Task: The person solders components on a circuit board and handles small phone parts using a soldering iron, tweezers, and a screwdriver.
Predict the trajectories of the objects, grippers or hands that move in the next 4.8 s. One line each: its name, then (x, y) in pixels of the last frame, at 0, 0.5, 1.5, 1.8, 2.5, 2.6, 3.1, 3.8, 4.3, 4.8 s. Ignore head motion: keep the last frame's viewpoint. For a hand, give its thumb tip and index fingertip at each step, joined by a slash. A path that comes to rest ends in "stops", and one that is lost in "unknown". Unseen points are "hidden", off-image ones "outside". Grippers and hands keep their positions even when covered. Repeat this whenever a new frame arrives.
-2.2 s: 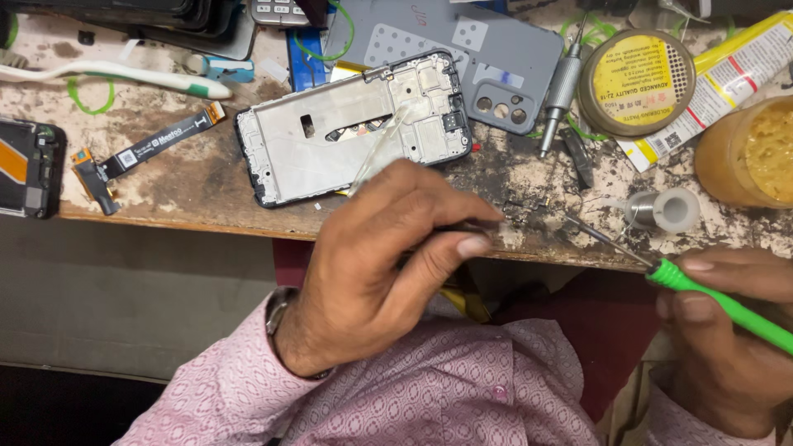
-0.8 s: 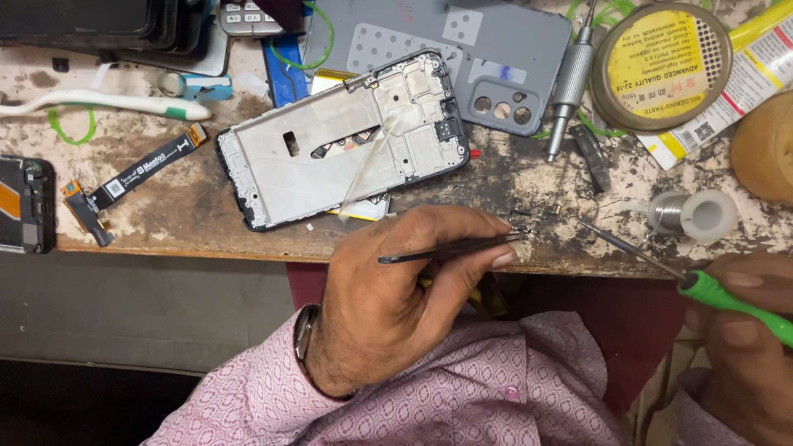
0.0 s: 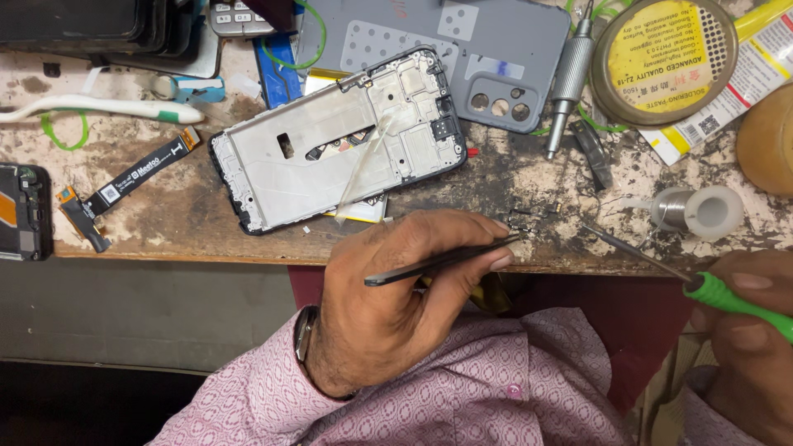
green-handled soldering iron: (712, 291) (707, 293) (703, 288) (702, 289) (699, 292) (699, 292) (701, 294) (685, 294) (672, 298) (649, 302)
black tweezers: (440, 260) (453, 248) (439, 252) (444, 257) (442, 256) (443, 256) (441, 250) (452, 238) stops
tiny black flex circuit part: (524, 232) (528, 237) (522, 248) (522, 249) (523, 249) (523, 249) (529, 242) (536, 233) stops
left hand: (501, 260)/(482, 238) (505, 256)/(493, 229) (487, 273)/(480, 244) (490, 271)/(485, 243) (492, 274)/(486, 242) (494, 272)/(488, 241) (497, 260)/(484, 238) (508, 250)/(498, 224) stops
right hand: (743, 333)/(754, 298) (737, 333)/(750, 300) (717, 301)/(712, 296) (711, 298)/(709, 304) (703, 304)/(703, 302) (713, 311)/(721, 285) (716, 312)/(718, 293) (709, 329)/(715, 290) (690, 329)/(697, 292) (660, 324)/(667, 285)

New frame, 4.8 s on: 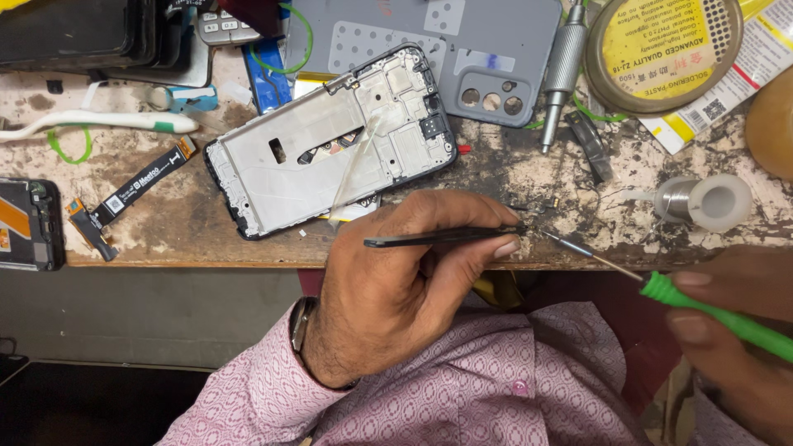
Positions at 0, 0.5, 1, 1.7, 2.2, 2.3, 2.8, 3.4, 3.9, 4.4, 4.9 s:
green-handled soldering iron: (668, 291) (664, 291) (662, 290) (662, 291) (666, 291) (668, 292) (677, 287) (715, 267) (720, 271) (720, 287) (740, 309)
black tweezers: (441, 235) (441, 235) (441, 235) (441, 235) (439, 234) (441, 234) (430, 242) (395, 59) (237, 36) (296, 54) (296, 54)
left hand: (498, 246)/(486, 216) (496, 246)/(485, 224) (498, 246)/(483, 224) (496, 246)/(485, 223) (498, 246)/(486, 218) (498, 246)/(486, 218) (489, 248)/(477, 219) (402, 208)/(381, 115) (209, 75)/(196, 32) (275, 88)/(288, 72) (498, 270)/(523, 227)
right hand: (680, 314)/(687, 272) (675, 316)/(684, 273) (669, 316)/(682, 271) (671, 316)/(680, 272) (677, 317)/(685, 279) (681, 318)/(692, 280) (693, 317)/(706, 277) (740, 306)/(743, 282) (752, 314)/(762, 286) (780, 314)/(735, 308) (758, 305)/(722, 326)

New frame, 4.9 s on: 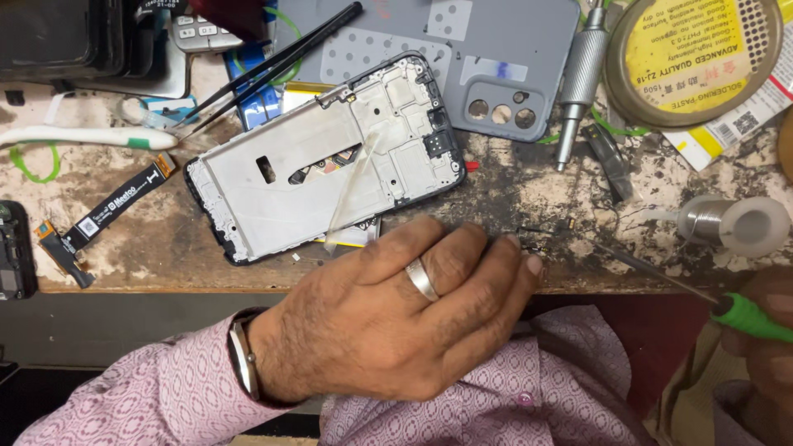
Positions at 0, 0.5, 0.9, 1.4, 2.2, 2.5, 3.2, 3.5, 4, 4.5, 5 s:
green-handled soldering iron: (741, 315) (733, 319) (713, 315) (682, 317) (680, 316) (679, 316) (681, 317) (683, 317) (683, 315) (683, 314) (699, 301)
left hand: (499, 304)/(526, 260) (491, 307)/(525, 257) (496, 304)/(531, 253) (508, 309)/(526, 250) (500, 304)/(518, 247) (498, 304)/(512, 250) (503, 306)/(513, 254) (503, 306)/(513, 254) (504, 305)/(515, 254) (495, 305)/(513, 254) (493, 317)/(519, 259)
right hand: (759, 311)/(724, 332) (750, 312)/(720, 346) (738, 308)/(701, 326) (731, 308)/(690, 316) (727, 314)/(690, 313) (725, 317)/(690, 313) (720, 321)/(689, 310) (721, 322)/(693, 310) (719, 325)/(693, 308) (720, 328)/(701, 304) (726, 334)/(735, 292)

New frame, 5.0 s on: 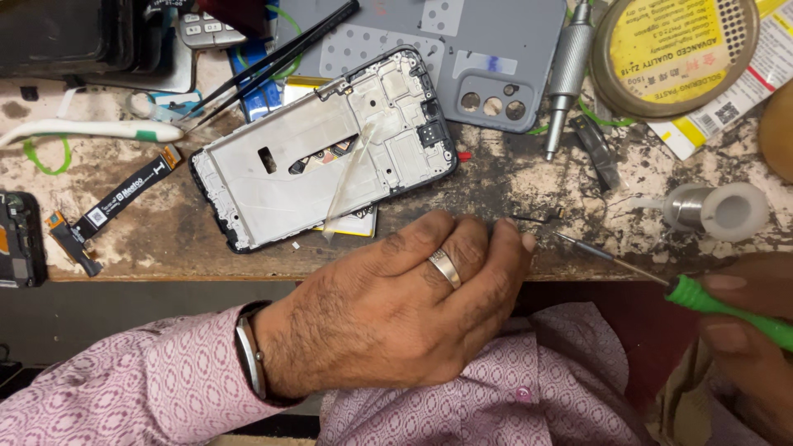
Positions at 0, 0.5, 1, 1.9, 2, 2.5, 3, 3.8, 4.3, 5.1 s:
green-handled soldering iron: (694, 295) (704, 289) (718, 284) (721, 288) (721, 286) (721, 292) (724, 283) (783, 274) outside outside
tiny black flex circuit part: (537, 240) (522, 250) (509, 247) hidden hidden hidden (521, 247) hidden hidden (477, 253)
left hand: (490, 298)/(516, 241) (485, 312)/(514, 263) (485, 311)/(494, 270) (458, 263)/(479, 229) (455, 259)/(475, 218) (460, 240)/(481, 202) (479, 241)/(491, 226) (517, 256)/(564, 238) (499, 244)/(557, 234) (479, 281)/(434, 235)
right hand: (721, 327)/(729, 286) (720, 316)/(732, 277) (737, 305)/(750, 283) (742, 306)/(762, 296) (743, 307)/(759, 297) (737, 310)/(762, 295) (743, 304)/(764, 288) outside outside outside

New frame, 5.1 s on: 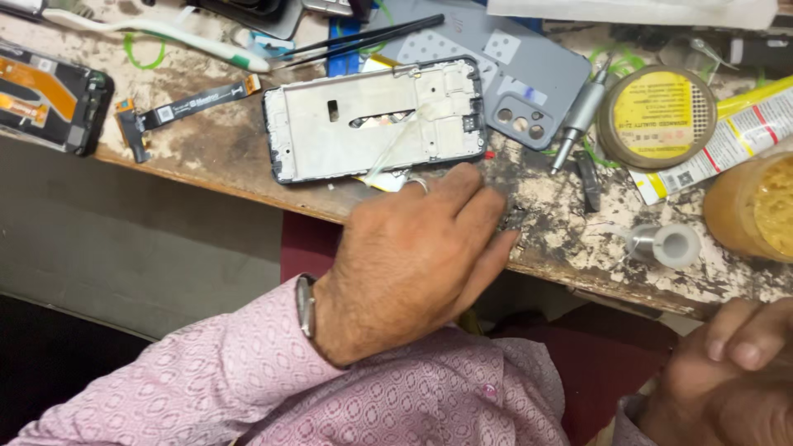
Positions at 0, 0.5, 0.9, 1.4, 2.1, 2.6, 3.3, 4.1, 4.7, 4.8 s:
green-handled soldering iron: (790, 316) outside (778, 309) (740, 312) (644, 289) (634, 289) (590, 250) (572, 253) (570, 259) (568, 259)
tiny black flex circuit part: (515, 219) (521, 220) (526, 220) (526, 220) (525, 218) (527, 215) (532, 226) (515, 239) (528, 224) (528, 225)
left hand: (511, 241)/(487, 200) (505, 238)/(516, 216) (473, 256)/(504, 224) (473, 257)/(503, 220) (471, 258)/(501, 221) (471, 257)/(502, 220) (477, 265)/(513, 216) (481, 248)/(497, 192) (474, 261)/(510, 216) (471, 262)/(510, 215)
right hand: (776, 363)/(756, 337) (776, 362)/(752, 335) (783, 370)/(753, 340) (749, 356)/(737, 333) (651, 299)/(667, 293) (641, 290)/(663, 278) (571, 273)/(582, 250) (548, 281)/(564, 255) (548, 286)/(557, 254) (546, 283)/(556, 254)

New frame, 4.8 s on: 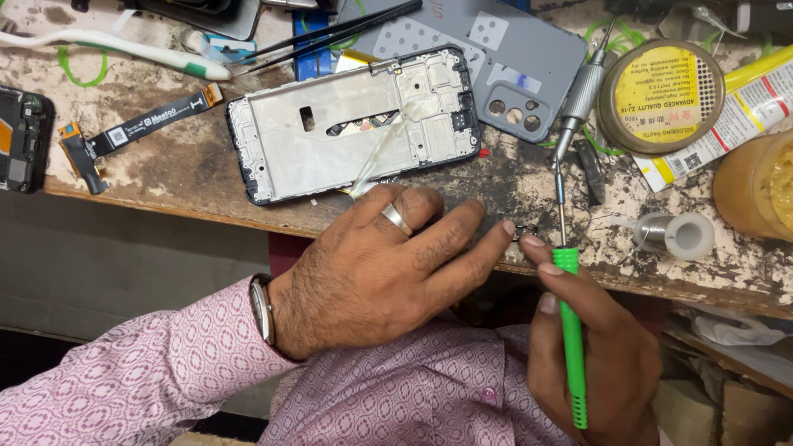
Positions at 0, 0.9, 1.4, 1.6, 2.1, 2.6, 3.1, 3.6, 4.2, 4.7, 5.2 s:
green-handled soldering iron: (566, 265) (686, 275) (684, 279) (669, 291) (625, 294) (629, 296) (622, 293) stops
tiny black flex circuit part: (522, 232) (505, 247) (520, 232) (518, 231) (510, 230) (508, 228) stops
left hand: (461, 276)/(502, 224) (477, 261)/(485, 225) (469, 271)/(493, 225) (466, 273)/(495, 231) (464, 270)/(485, 231) (467, 264)/(490, 227) (466, 269)/(488, 230) (463, 270)/(483, 232) (468, 268)/(492, 228) stops
right hand: (542, 290)/(553, 262) (622, 296)/(684, 274) (702, 322)/(681, 274) (666, 318)/(701, 276) (636, 295)/(655, 291) (640, 299)/(654, 284) (634, 294)/(652, 281) (637, 290)/(651, 283) (637, 295)/(649, 280) (634, 294)/(651, 279) (632, 291)/(649, 279)

